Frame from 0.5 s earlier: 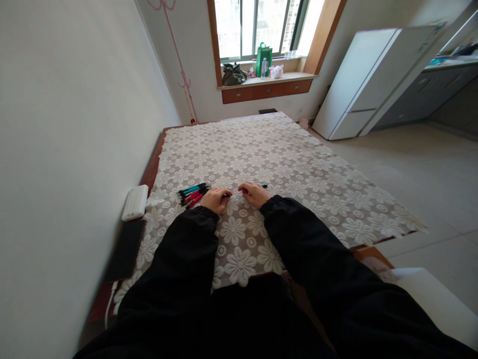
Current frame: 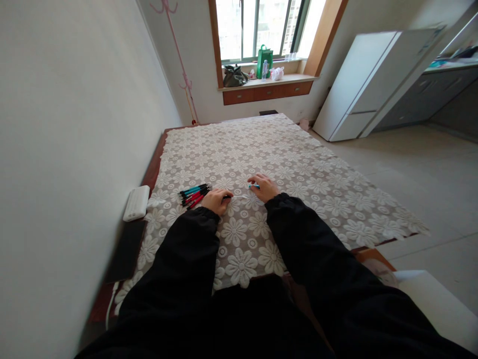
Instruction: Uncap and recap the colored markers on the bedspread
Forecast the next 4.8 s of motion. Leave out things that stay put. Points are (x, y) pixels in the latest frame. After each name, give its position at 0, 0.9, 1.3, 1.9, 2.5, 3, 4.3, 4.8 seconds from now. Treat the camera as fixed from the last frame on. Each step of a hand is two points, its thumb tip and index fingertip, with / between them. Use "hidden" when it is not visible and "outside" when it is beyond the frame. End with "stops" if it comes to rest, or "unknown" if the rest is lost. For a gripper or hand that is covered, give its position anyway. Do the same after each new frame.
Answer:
teal pen: (256, 185) (250, 197) (249, 195) (241, 197) (239, 197) (237, 197) stops
right hand: (252, 187)/(247, 184) (249, 198)/(247, 197) (248, 198)/(246, 196) (241, 201)/(239, 199) (238, 199)/(236, 198) (236, 199)/(234, 197) (238, 195)/(240, 197) (240, 196)/(240, 194)

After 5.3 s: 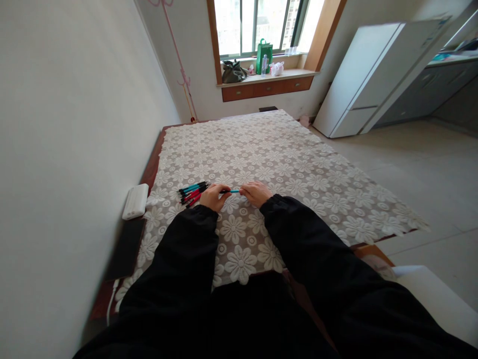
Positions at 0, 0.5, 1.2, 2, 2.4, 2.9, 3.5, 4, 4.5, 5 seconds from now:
teal pen: (234, 191) (235, 189) (235, 186) (234, 185) (238, 184) (263, 176) stops
red pen: (196, 199) (196, 199) (196, 199) (196, 199) (196, 199) hidden hidden (209, 183) (231, 180) (239, 193)
black pen tip section: hidden hidden hidden hidden hidden hidden hidden (203, 186) (221, 184) (228, 188)
left hand: (229, 193)/(229, 191) (228, 191)/(228, 190) (226, 188)/(226, 188) (225, 189)/(226, 187) (226, 189)/(225, 186) (208, 194)/(211, 189) (208, 192)/(211, 188) (213, 186)/(216, 180) (223, 184)/(217, 182) (227, 190)/(224, 186)
right hand: (239, 191)/(241, 195) (240, 192)/(239, 187) (241, 184)/(244, 187) (248, 177)/(241, 183) (247, 177)/(248, 178) (269, 176)/(266, 171) (265, 177)/(261, 175) (265, 174)/(261, 170) (246, 187)/(244, 180) (248, 178)/(248, 187)

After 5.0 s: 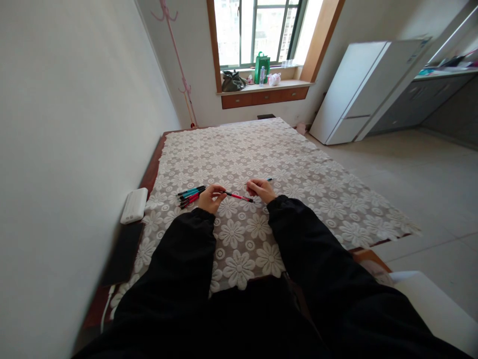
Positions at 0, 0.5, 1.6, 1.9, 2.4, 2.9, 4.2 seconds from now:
left hand: (226, 194)/(223, 190) (226, 193)/(222, 190) (226, 197)/(227, 196) stops
right hand: (246, 182)/(246, 191) (238, 197)/(240, 199) (240, 196)/(241, 199) (240, 196)/(241, 200) (240, 199)/(239, 199) stops

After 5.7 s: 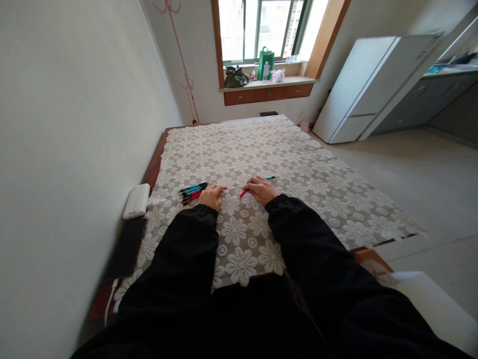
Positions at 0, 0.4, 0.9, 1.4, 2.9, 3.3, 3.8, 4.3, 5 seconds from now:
left hand: (220, 193)/(227, 189) (220, 192)/(227, 189) (229, 194)/(234, 192) (226, 197)/(232, 191) (222, 201)/(227, 197) (219, 197)/(226, 195) (225, 199)/(228, 198) (227, 200)/(228, 200) (229, 200)/(229, 199)
right hand: (246, 191)/(243, 192) (251, 188)/(247, 189) (244, 192)/(243, 193) (248, 193)/(247, 194) (250, 192)/(248, 194) (252, 191)/(251, 192) (248, 193)/(247, 193) (247, 192)/(246, 193) (239, 200)/(239, 199)

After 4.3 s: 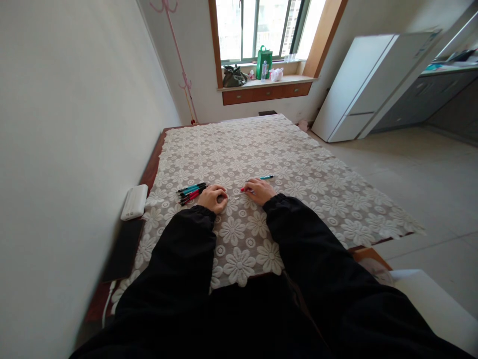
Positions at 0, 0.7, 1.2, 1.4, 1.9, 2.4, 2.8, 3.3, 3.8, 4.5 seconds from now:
right hand: (246, 192)/(245, 193) (238, 199)/(237, 199) (249, 186)/(246, 187) (250, 185)/(247, 187) (250, 185)/(248, 186) (250, 185)/(248, 186) (241, 195)/(240, 195) (239, 199)/(238, 200) (248, 190)/(244, 191) (252, 186)/(250, 187)

